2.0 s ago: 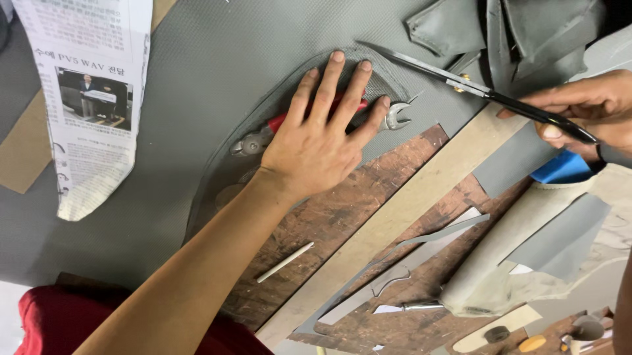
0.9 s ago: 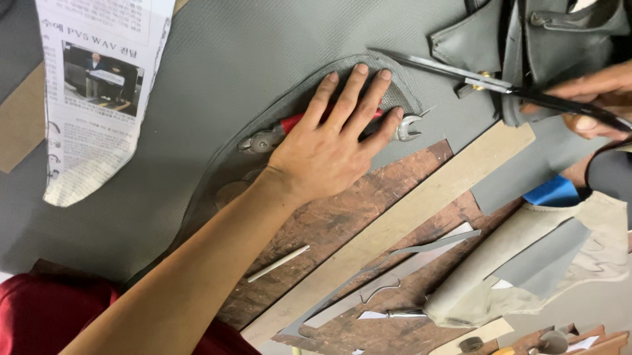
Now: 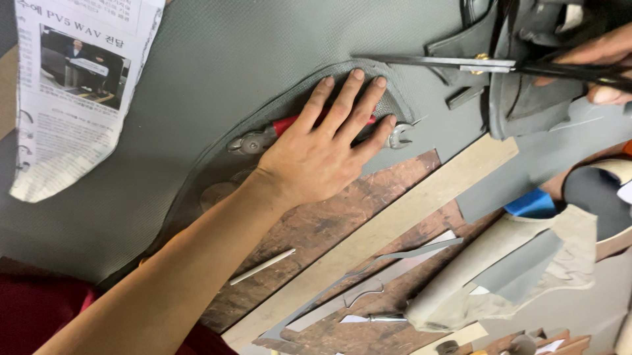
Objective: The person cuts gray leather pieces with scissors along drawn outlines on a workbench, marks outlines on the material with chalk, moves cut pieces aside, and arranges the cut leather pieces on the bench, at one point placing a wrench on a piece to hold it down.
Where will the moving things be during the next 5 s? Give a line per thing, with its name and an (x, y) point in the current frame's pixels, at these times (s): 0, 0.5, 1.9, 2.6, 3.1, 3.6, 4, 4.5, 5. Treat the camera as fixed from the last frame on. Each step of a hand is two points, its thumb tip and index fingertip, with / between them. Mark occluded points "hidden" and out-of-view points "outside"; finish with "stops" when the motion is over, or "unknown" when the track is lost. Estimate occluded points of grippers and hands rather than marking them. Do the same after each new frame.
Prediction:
black-handled scissors: (499, 66) (504, 68) (508, 47) (546, 58) (355, 293) (328, 308) (312, 303) stops
red-handled pliers: (278, 128) (278, 128) (278, 128) (278, 128) (278, 128) (321, 156) (319, 169) outside outside
steel wrench: (397, 136) (397, 136) (397, 136) (397, 136) (397, 136) (397, 136) (397, 136) (397, 136) (306, 193)
white chalk pencil: (263, 266) (263, 266) (263, 266) (263, 266) (263, 266) (263, 266) (263, 266) (243, 267) (142, 269)
left hand: (367, 158)/(388, 113) (356, 165)/(380, 113) (366, 164)/(386, 109) (362, 166)/(387, 118) (348, 174)/(375, 143) (309, 190)/(310, 160) (282, 193)/(307, 170) outside (242, 240)/(269, 210)
right hand: (567, 109)/(534, 90) (572, 106)/(541, 90) (577, 104)/(553, 95) (580, 144)/(562, 127) (324, 333)/(327, 321) (283, 352)/(309, 349) (222, 346)/(263, 339) (221, 313)/(233, 311) (95, 320)/(168, 311)

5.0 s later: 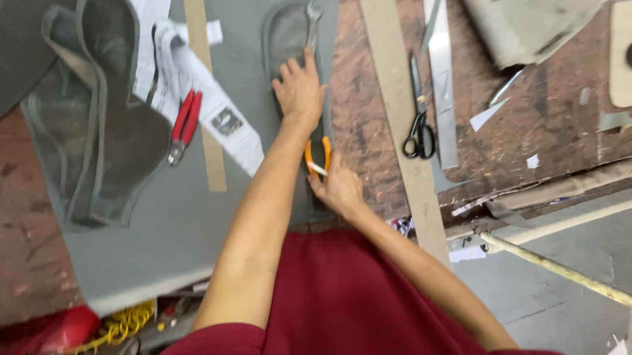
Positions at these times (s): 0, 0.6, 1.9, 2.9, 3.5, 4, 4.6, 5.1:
steel wrench: (312, 35) (270, 54) (214, 87) (214, 87) (214, 87) (214, 87) (214, 87) hidden
orange-handled pliers: (318, 161) (374, 140) (382, 133) stops
round metal weight: (308, 120) (308, 120) (240, 120) (235, 118) stops
white chalk pencil: (317, 169) (370, 144) (392, 153) (316, 172) (315, 174) (321, 170) stops
curved dark leather piece: (288, 54) (288, 54) (367, 102) (349, 120) stops
left hand: (319, 84)/(304, 50) (279, 53)/(273, 53) (246, 127)/(243, 115) (311, 196)/(307, 136) stops
right hand: (311, 177)/(335, 153) (363, 154)/(383, 131) (383, 156)/(384, 152) (325, 181)/(317, 172) (324, 179)/(316, 173) (330, 177)/(321, 169) (331, 179)/(319, 167) (331, 182)/(321, 168)

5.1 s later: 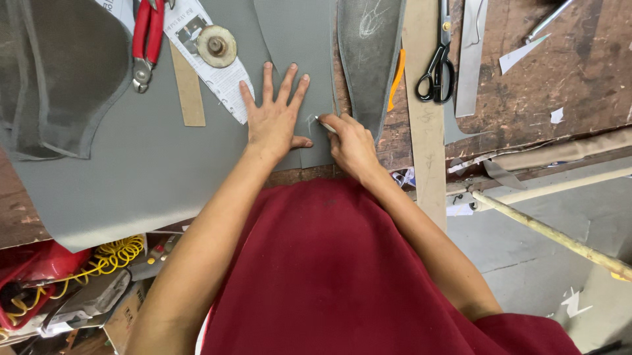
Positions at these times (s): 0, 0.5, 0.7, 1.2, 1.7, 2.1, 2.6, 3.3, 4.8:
white chalk pencil: (325, 124) (323, 125) (320, 124) (318, 132) (312, 143) (313, 153) (320, 158) (335, 161) (335, 137)
left hand: (309, 150)/(306, 76) (308, 149)/(305, 76) (307, 148)/(304, 76) (306, 148)/(303, 75) (304, 164)/(308, 99) (303, 163)/(308, 98) (304, 165)/(308, 98) (304, 167)/(308, 98) (152, 66)/(131, 41)
right hand: (334, 135)/(322, 118) (326, 132)/(320, 119) (325, 130)/(319, 119) (330, 142)/(321, 129) (325, 157)/(315, 142) (323, 167)/(314, 153) (332, 172)/(321, 158) (330, 163)/(329, 143) (332, 141)/(328, 137)

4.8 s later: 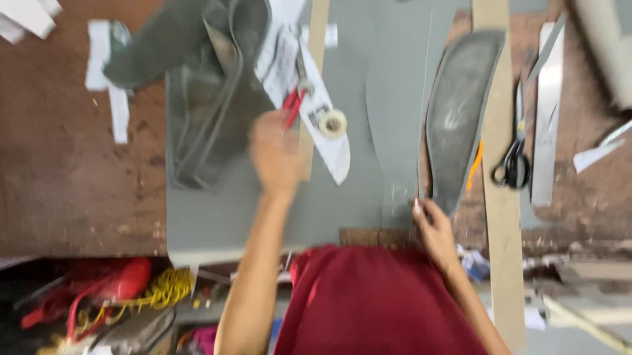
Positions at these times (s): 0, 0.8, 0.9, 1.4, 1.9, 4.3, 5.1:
white chalk pencil: (418, 207) (400, 190) (382, 186) (306, 162) (285, 206) (421, 196) (422, 217)
long dark leather strip: (222, 108) (167, 107) (157, 122) (247, 249) (244, 215) (231, 178) (231, 178)
left hand: (295, 135)/(288, 117) (123, 64)/(131, 73) (115, 80)/(126, 91) (264, 236)/(266, 198) (188, 154)/(198, 131) (336, 282)/(356, 270) (377, 214)/(387, 167)
right hand: (415, 210)/(410, 206) (396, 191)/(388, 191) (377, 187)/(367, 189) (291, 180)/(278, 154) (275, 220)/(278, 214) (413, 197)/(410, 194) (425, 209)/(410, 196)

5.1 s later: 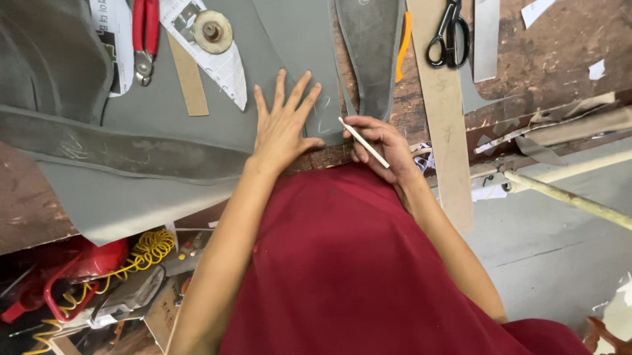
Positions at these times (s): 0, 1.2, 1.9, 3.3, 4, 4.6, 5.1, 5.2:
white chalk pencil: (363, 143) (352, 148) (367, 139) (359, 155) (334, 92) (398, 101) (437, 60) (417, 41)
left hand: (317, 149)/(314, 91) (317, 149)/(324, 91) (318, 150)/(324, 91) (318, 151)/(319, 87) (310, 123)/(302, 51) (277, 83)/(264, 42) (314, 127)/(321, 111) (323, 129)/(328, 113)
right hand: (365, 133)/(348, 121) (333, 138)/(333, 135) (349, 133)/(346, 130) (342, 145)/(342, 145) (330, 81)/(324, 75) (409, 94)/(388, 85) (419, 62)/(415, 49) (402, 42)/(412, 29)

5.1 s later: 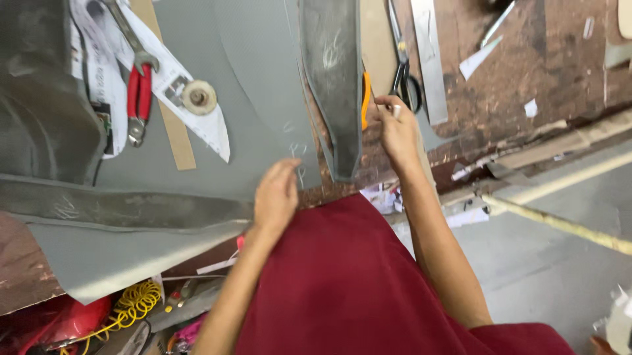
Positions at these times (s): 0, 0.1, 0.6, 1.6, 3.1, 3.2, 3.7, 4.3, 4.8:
white chalk pencil: (396, 110) (378, 96) (358, 96) (475, 15) (152, 181) (152, 180) (173, 189) (154, 207) (116, 210)
curved dark leather piece: (333, 64) (333, 64) (317, 66) outside outside outside outside outside hidden
long dark leather strip: (114, 207) (114, 207) (114, 207) (114, 207) (112, 183) (97, 178) (150, 163) (159, 180) (116, 193)
left hand: (293, 175)/(298, 161) (301, 177)/(305, 162) (325, 116)/(277, 83) (337, 127)/(337, 128) outside outside outside outside (10, 198)/outside
right hand: (381, 113)/(376, 102) (365, 98)/(372, 86) (342, 105)/(339, 91) outside (151, 184)/(136, 163) (145, 183)/(125, 158) (165, 178)/(152, 154) (156, 203)/(135, 183) (121, 211)/(108, 183)

